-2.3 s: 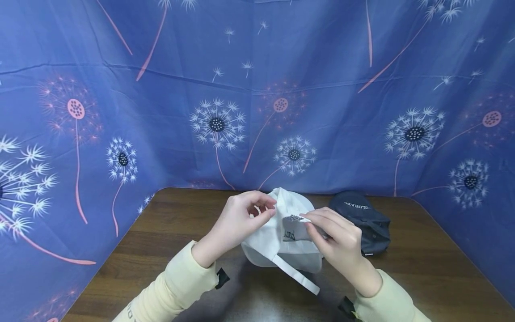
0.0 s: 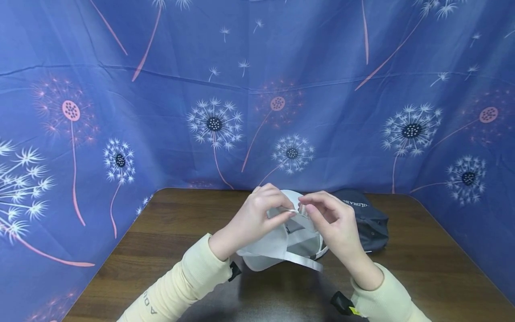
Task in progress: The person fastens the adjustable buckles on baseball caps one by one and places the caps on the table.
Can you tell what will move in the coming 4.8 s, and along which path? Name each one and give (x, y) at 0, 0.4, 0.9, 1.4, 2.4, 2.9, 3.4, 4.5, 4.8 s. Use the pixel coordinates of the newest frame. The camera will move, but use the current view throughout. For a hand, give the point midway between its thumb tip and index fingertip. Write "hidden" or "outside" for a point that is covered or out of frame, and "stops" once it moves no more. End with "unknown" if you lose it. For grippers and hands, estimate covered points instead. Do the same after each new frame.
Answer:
left hand: (300, 214) (297, 214) (295, 213) (295, 215) (297, 220) (298, 221) (296, 215) (269, 248) (275, 259)
right hand: (310, 205) (312, 208) (304, 218) (305, 223) (308, 224) (309, 222) (311, 215) (317, 207) (318, 206)

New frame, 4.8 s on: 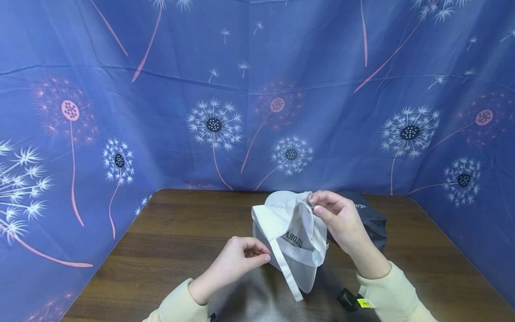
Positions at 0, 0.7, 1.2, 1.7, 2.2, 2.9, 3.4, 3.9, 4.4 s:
white baseball cap: (291, 241) (291, 240) (290, 240) (290, 241) (290, 242) (290, 242) (287, 237) (282, 232) (280, 233)
left hand: (275, 260) (289, 281) (290, 280) (286, 272) (278, 248) (275, 219) (276, 202) (271, 187) (268, 186)
right hand: (318, 207) (317, 208) (319, 208) (319, 207) (319, 205) (318, 204) (319, 199) (315, 194) (309, 200)

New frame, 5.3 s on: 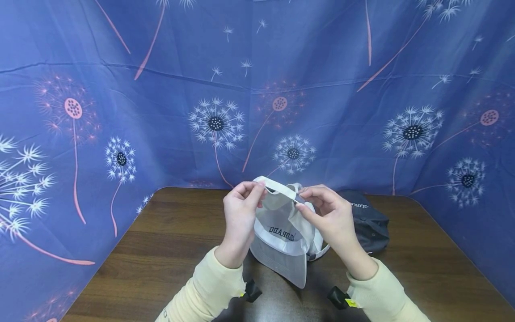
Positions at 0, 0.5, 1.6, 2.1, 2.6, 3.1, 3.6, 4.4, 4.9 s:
white baseball cap: (282, 233) (283, 236) (286, 237) (288, 240) (289, 241) (290, 241) (290, 241) (291, 243) (293, 244)
left hand: (268, 186) (275, 191) (287, 195) (290, 196) (292, 197) (295, 200) (293, 202) (298, 210) (300, 219)

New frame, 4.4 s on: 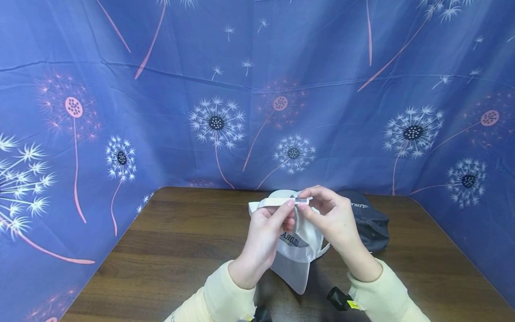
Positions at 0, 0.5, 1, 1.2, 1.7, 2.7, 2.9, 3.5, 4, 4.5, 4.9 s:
white baseball cap: (291, 242) (293, 244) (291, 242) (291, 242) (290, 241) (289, 242) (288, 242) (289, 243) (288, 242) (281, 237) (278, 237)
left hand: (298, 210) (301, 218) (293, 203) (297, 207) (298, 206) (300, 206) (300, 206) (305, 213) (301, 208) (297, 197) (294, 193)
right hand: (305, 203) (309, 202) (313, 204) (313, 204) (311, 204) (313, 204) (313, 206) (313, 207) (324, 204) (329, 197) (328, 192)

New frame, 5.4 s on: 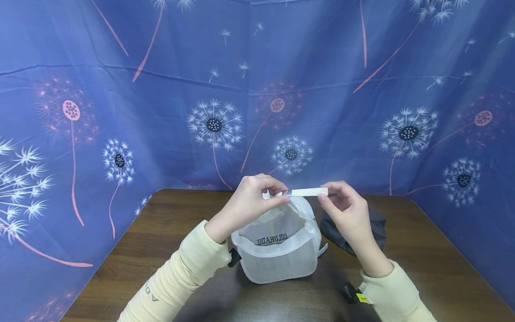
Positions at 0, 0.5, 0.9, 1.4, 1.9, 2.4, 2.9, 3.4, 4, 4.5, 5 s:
white baseball cap: (277, 238) (278, 238) (278, 244) (278, 251) stops
left hand: (293, 197) (294, 197) (297, 200) (301, 204) (302, 206) (301, 205) (300, 206) (289, 199) (265, 211) (261, 221) (261, 230)
right hand: (326, 193) (317, 198) (299, 201) (301, 201) (303, 203) (304, 204) (304, 206) (304, 206) (308, 207) (310, 209) (312, 209)

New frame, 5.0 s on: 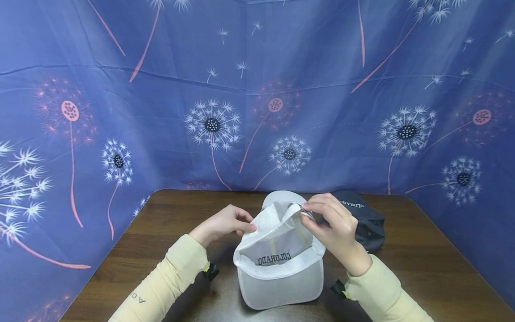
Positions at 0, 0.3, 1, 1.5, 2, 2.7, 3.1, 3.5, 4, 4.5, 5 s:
white baseball cap: (278, 254) (272, 240) (259, 210) (250, 216) (250, 218) (242, 215) (231, 216) (229, 223) stops
left hand: (260, 230) (255, 218) (247, 188) (243, 183) (241, 185) (223, 190) (209, 193) (210, 204) (213, 213) (213, 216) (210, 213)
right hand: (310, 209) (309, 210) (297, 230) (291, 211) (275, 208) (260, 198) (246, 201) (243, 209) (243, 214) (241, 218) (244, 215)

